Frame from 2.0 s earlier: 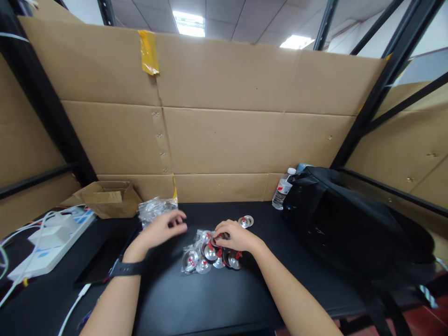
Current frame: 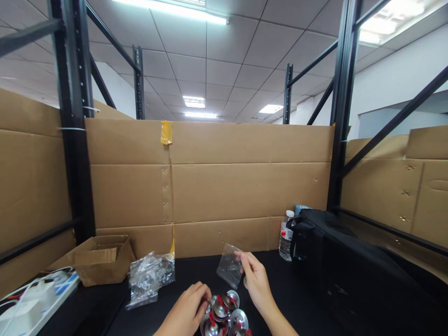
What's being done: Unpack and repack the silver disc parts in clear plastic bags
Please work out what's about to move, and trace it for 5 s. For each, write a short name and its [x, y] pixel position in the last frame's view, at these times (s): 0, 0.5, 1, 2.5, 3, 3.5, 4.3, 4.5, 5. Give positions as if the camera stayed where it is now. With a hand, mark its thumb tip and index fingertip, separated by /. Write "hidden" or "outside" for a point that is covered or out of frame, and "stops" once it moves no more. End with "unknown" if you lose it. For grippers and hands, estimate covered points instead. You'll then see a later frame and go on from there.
clear plastic bag: [230, 266] [189, 276] [177, 273] stops
silver metal disc: [252, 280] [252, 280] [252, 280] [252, 280] [253, 280] [249, 278] [249, 282] [241, 269] [253, 280]
left hand: [208, 305]/[212, 306] [202, 315]/[208, 297] [194, 288]/[199, 285] unknown
right hand: [243, 256]/[234, 257] [197, 260]/[202, 261] [188, 274]/[184, 260] [251, 269]/[247, 263] [251, 270]/[247, 263] [251, 290]/[245, 277] [256, 293]/[244, 280] [248, 279]/[237, 267] [218, 309]/[216, 283]

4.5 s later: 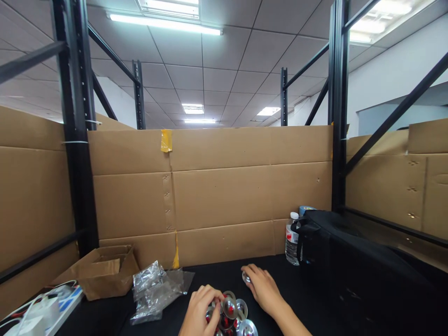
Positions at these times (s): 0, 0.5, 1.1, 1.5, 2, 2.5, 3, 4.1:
silver metal disc: [247, 277] [260, 288] [260, 288] [260, 288] hidden hidden hidden hidden
silver metal disc: [211, 313] [218, 309] [225, 308] [235, 298] [257, 288] hidden hidden hidden
left hand: [221, 304]/[224, 307] [219, 304]/[223, 299] [214, 322]/[220, 318] [200, 308]/[205, 308] [185, 321]/[188, 320] [199, 292]/[200, 297] [222, 303]/[227, 296] [209, 310]/[216, 312]
right hand: [255, 287]/[243, 275] [225, 321]/[222, 293] [226, 328]/[219, 298] [238, 318]/[229, 291] [257, 300]/[253, 287] [255, 281]/[250, 284] [229, 298]/[227, 289] [232, 332]/[222, 299]

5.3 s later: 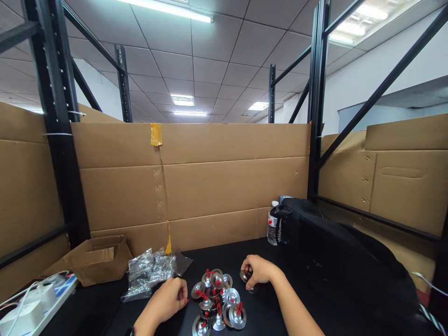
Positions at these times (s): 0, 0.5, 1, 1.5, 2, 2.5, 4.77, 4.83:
left hand: [183, 301]/[186, 301] [212, 292]/[220, 284] [210, 284]/[213, 285] [210, 273]/[209, 272] [211, 273]/[211, 276] [211, 277]/[211, 282] [195, 291]/[200, 291] [196, 289]/[202, 288]
right hand: [250, 293]/[243, 275] [255, 294]/[246, 279] [241, 272]/[238, 265] [214, 288]/[209, 263] [209, 280]/[206, 265] [209, 288]/[208, 270] [219, 281]/[216, 278] [220, 282]/[217, 278]

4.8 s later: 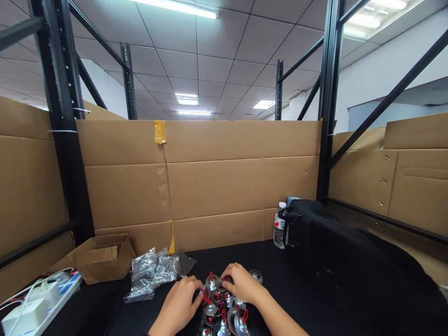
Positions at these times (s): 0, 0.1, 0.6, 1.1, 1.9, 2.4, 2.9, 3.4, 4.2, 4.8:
silver metal disc: [223, 284] [224, 284] [224, 276] [215, 283] [223, 275] [254, 276] [251, 278] hidden hidden hidden
silver metal disc: hidden hidden hidden hidden hidden hidden hidden [211, 306] [215, 280] [215, 282]
left hand: [199, 295]/[204, 294] [200, 293]/[206, 292] [214, 284]/[217, 280] [216, 284]/[216, 288] [201, 290]/[205, 292] [200, 288]/[206, 285] [211, 296]/[216, 290] [211, 306]/[216, 304] [209, 275]/[209, 269] [211, 284]/[208, 270]
right hand: [224, 285]/[221, 281] [225, 286]/[222, 281] [219, 278]/[218, 265] [215, 293]/[215, 273] [219, 285]/[218, 270] [257, 285]/[251, 271] [250, 282]/[244, 269] [241, 283]/[236, 272] [217, 293]/[217, 266] [218, 305]/[211, 273]

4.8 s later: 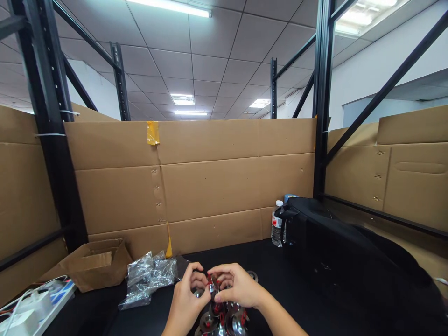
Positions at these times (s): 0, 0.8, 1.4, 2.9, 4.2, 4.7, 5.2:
silver metal disc: [211, 285] [247, 278] hidden hidden hidden hidden hidden
silver metal disc: hidden hidden [195, 305] [218, 280] [250, 279] [248, 279] hidden
left hand: [208, 286]/[204, 272] [203, 296]/[215, 288] [197, 309]/[206, 300] [210, 279]/[210, 279] [182, 306]/[188, 308] [199, 287]/[207, 275] [206, 280]/[211, 283]
right hand: [215, 309]/[208, 275] [250, 291]/[242, 276] [241, 282]/[234, 268] [208, 297]/[208, 272] [258, 288]/[251, 275] [254, 291]/[246, 277] [214, 297]/[212, 271]

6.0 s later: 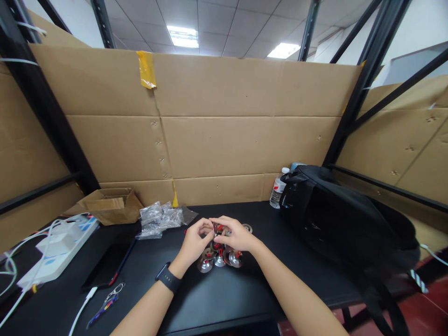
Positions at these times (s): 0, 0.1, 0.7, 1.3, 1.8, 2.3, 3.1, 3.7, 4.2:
silver metal disc: [216, 231] [216, 231] [246, 226] [245, 228] [246, 229] [247, 230] [247, 230] hidden hidden
silver metal disc: [205, 264] [205, 264] [205, 264] [206, 263] [206, 262] [213, 241] [215, 231] [245, 226] [245, 228]
left hand: [215, 232]/[213, 230] [214, 235]/[212, 232] [192, 239]/[197, 238] [214, 256]/[217, 254] [209, 259]/[211, 258] [214, 234]/[215, 236] [211, 235]/[214, 233] [192, 239]/[196, 240] [214, 262]/[217, 254]
right hand: [215, 242]/[209, 221] [214, 243]/[208, 225] [248, 233]/[243, 224] [241, 230]/[236, 222] [231, 235]/[226, 227] [210, 254]/[210, 238] [212, 237]/[212, 225] [249, 230]/[241, 219] [247, 238]/[240, 223]

